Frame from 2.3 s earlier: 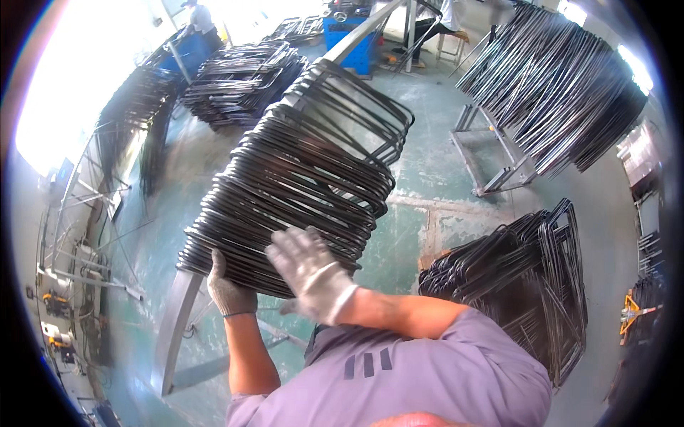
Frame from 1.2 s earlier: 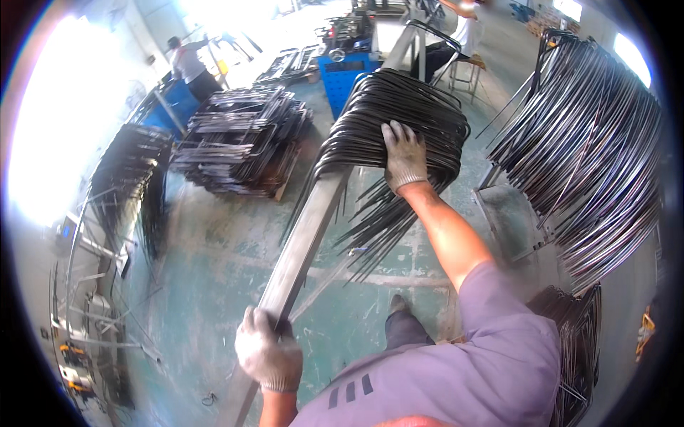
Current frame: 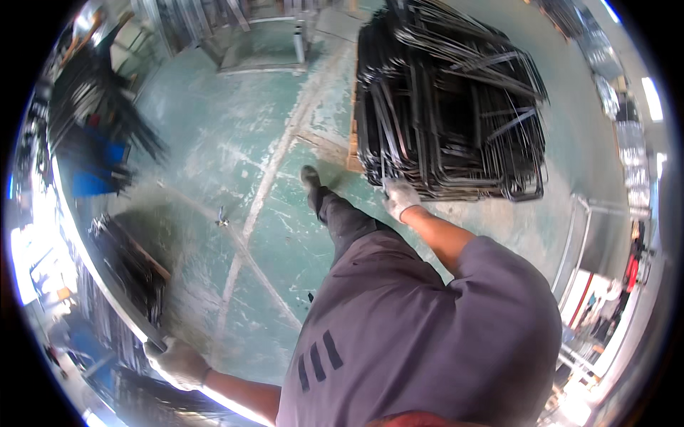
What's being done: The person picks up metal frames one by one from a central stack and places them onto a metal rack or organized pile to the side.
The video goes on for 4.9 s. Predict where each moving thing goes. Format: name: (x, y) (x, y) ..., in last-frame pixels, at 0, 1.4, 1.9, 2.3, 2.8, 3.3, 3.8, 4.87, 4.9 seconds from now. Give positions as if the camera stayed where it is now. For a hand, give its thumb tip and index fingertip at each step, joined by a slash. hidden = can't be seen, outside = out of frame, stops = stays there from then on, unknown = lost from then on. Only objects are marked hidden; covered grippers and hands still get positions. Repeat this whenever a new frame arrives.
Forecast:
bundle of black U-shaped metal frames: (454, 48) (434, 28) (427, 50) (415, 80) (402, 151) (422, 181) (401, 180) (327, 272) (324, 280)
left hand: (158, 337)/(147, 344) (171, 366)/(163, 377) (172, 362)/(163, 375) (338, 245)/(324, 237) (345, 238)/(359, 223) (380, 262)/(385, 246) (388, 258)/(386, 252) (396, 416)/(373, 403) (397, 424)/(372, 413)
right hand: (382, 201)/(383, 185) (404, 60)/(403, 53) (376, 85)/(381, 89) (355, 123)/(358, 122) (379, 228)/(378, 222) (423, 291)/(425, 261) (454, 163)/(467, 175) (426, 207)/(428, 206) (420, 214)/(424, 214)

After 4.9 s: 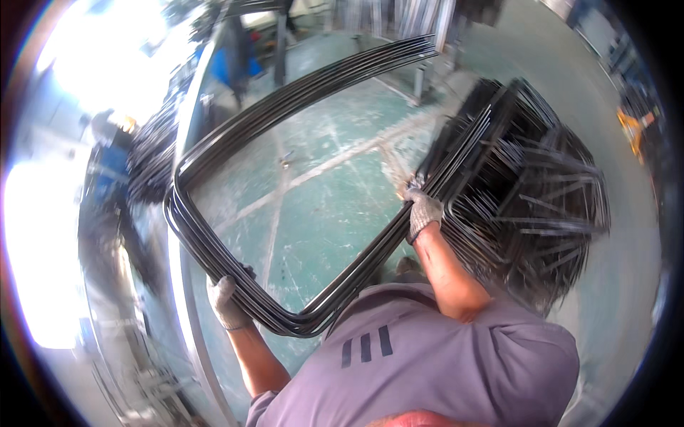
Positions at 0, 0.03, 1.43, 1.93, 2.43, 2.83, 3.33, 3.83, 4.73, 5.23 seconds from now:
bundle of black U-shaped metal frames: (310, 192) (303, 194) (242, 175) (252, 149) stops
bundle of black U-shaped metal frames: (562, 197) (562, 197) (562, 197) (562, 197) (564, 198) (553, 195) (547, 209) (552, 223) (513, 238) (507, 206)
left hand: (227, 277)/(231, 262) (219, 285)/(222, 269) (207, 195)/(207, 189) (471, 211)/(472, 202) (514, 228)/(515, 224) (525, 221)/(526, 217) (538, 240)/(537, 221) (549, 266)/(546, 261) (495, 319)/(489, 302) (426, 344)/(433, 303)
right hand: (406, 192)/(410, 194) (396, 189)/(400, 192) (334, 218)/(340, 226) (554, 259)/(555, 272) (560, 210)/(565, 236) (560, 222)/(558, 225) (538, 237)/(535, 244) (591, 254)/(583, 236) (597, 202)/(602, 189) (628, 114)/(614, 85)

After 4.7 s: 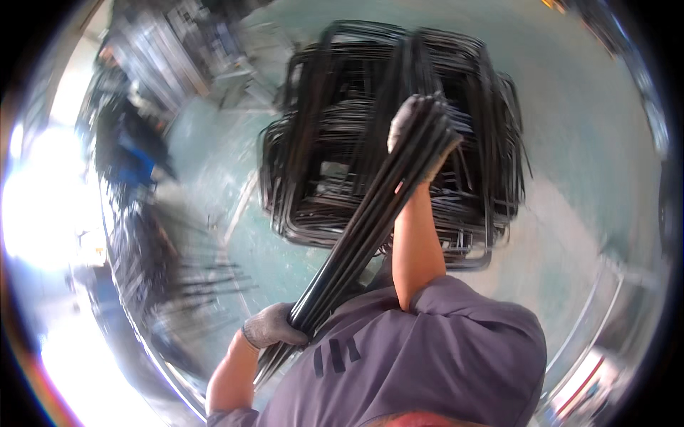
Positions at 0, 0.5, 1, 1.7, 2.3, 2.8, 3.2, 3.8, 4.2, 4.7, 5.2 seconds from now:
bundle of black U-shaped metal frames: (363, 219) (275, 233) (177, 245) (184, 299) (172, 255) (143, 244) stops
left hand: (305, 340)/(314, 317) (230, 370)/(228, 342) (142, 379)/(132, 360) (145, 362)/(137, 359) (119, 277)/(119, 274) (192, 221)/(189, 212) (248, 166)/(243, 163) (303, 154)/(293, 153) (305, 160)/(289, 153) stops
right hand: (449, 120)/(443, 99) (255, 9)/outside unknown

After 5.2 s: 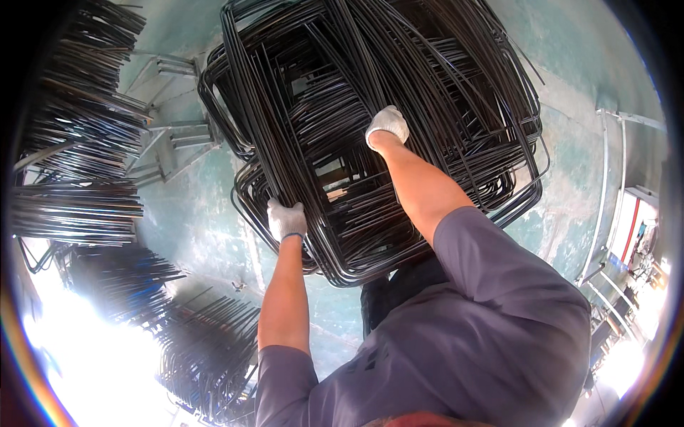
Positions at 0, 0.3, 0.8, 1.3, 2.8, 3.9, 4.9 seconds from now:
bundle of black U-shaped metal frames: (315, 101) (318, 104) (317, 108) (314, 106) (313, 73) (305, 70) (306, 73)
left hand: (297, 204)/(277, 204) (288, 204)/(283, 196) (279, 206)/(288, 203) (264, 193)/(278, 189) (254, 146)/(262, 146) (272, 214)/(277, 212) (239, 152)/(287, 135)
right hand: (379, 127)/(390, 118) (379, 135)/(382, 135) (362, 124)/(368, 126) (358, 119)/(363, 119) (350, 58)/(360, 59) (359, 71)/(362, 72) (353, 66)/(361, 67)

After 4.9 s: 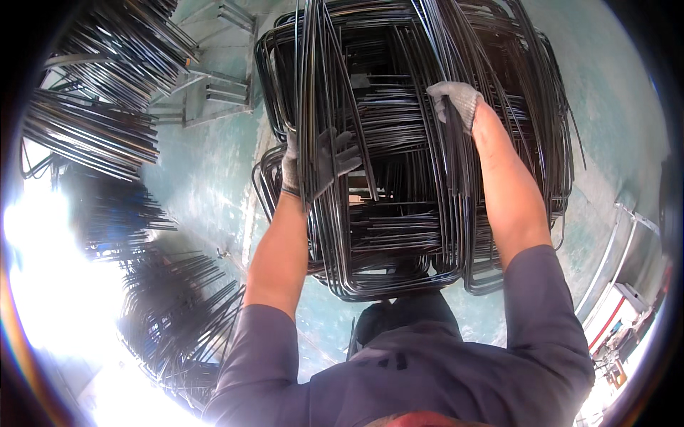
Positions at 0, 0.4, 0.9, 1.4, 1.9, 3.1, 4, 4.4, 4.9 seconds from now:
bundle of black U-shaped metal frames: (379, 75) (382, 78) (384, 83) (379, 81) (372, 81) (362, 96) (356, 64) (270, 85) (126, 368)
left hand: (286, 131)/(340, 132) (298, 133)/(352, 132) (307, 139)/(350, 137) (312, 135)/(351, 134) (285, 133)/(327, 122) (306, 193)/(310, 190) (295, 277)/(291, 253) (275, 341)/(256, 314) (256, 414)/(239, 405)
right hand: (430, 88)/(438, 93) (434, 96)/(439, 100) (434, 101)/(439, 105) (439, 106)/(438, 107) (430, 108)/(435, 113) (412, 144)/(415, 144) (442, 194)/(446, 177) (445, 247)/(452, 211) (323, 412)/(315, 408)

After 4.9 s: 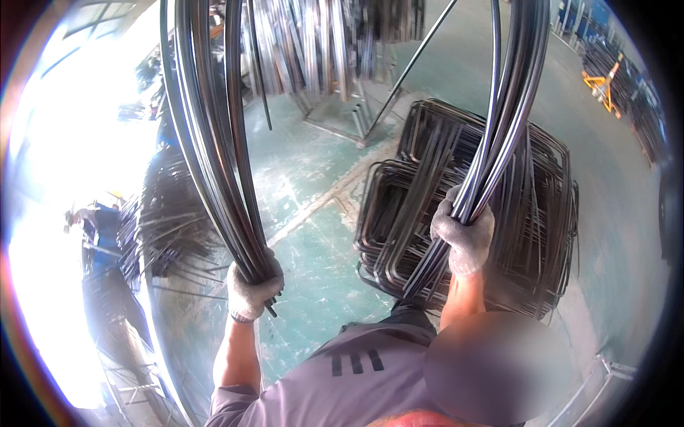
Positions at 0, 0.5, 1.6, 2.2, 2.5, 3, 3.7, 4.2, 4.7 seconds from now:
bundle of black U-shaped metal frames: (358, 96) (127, 270) (175, 307) (204, 315) stops
bundle of black U-shaped metal frames: (460, 224) (460, 224) (460, 224) (460, 224) (460, 224) (433, 238) (414, 264) (387, 291) (325, 364)
left hand: (281, 281)/(273, 259) (162, 366)/(152, 355) (161, 345)/(159, 343) (149, 343)/(141, 338) (271, 323)/(262, 309) (391, 305)/(383, 303) (360, 319)/(368, 315) (339, 361)/(343, 348) outside
right hand: (438, 221)/(450, 195) (217, 315)/(213, 287) (237, 314)/(239, 304) (289, 330)/(291, 311) (461, 292)/(473, 285) (426, 315)/(430, 298) (385, 341)/(392, 321) (455, 266)/(446, 268) (442, 310)/(446, 312)

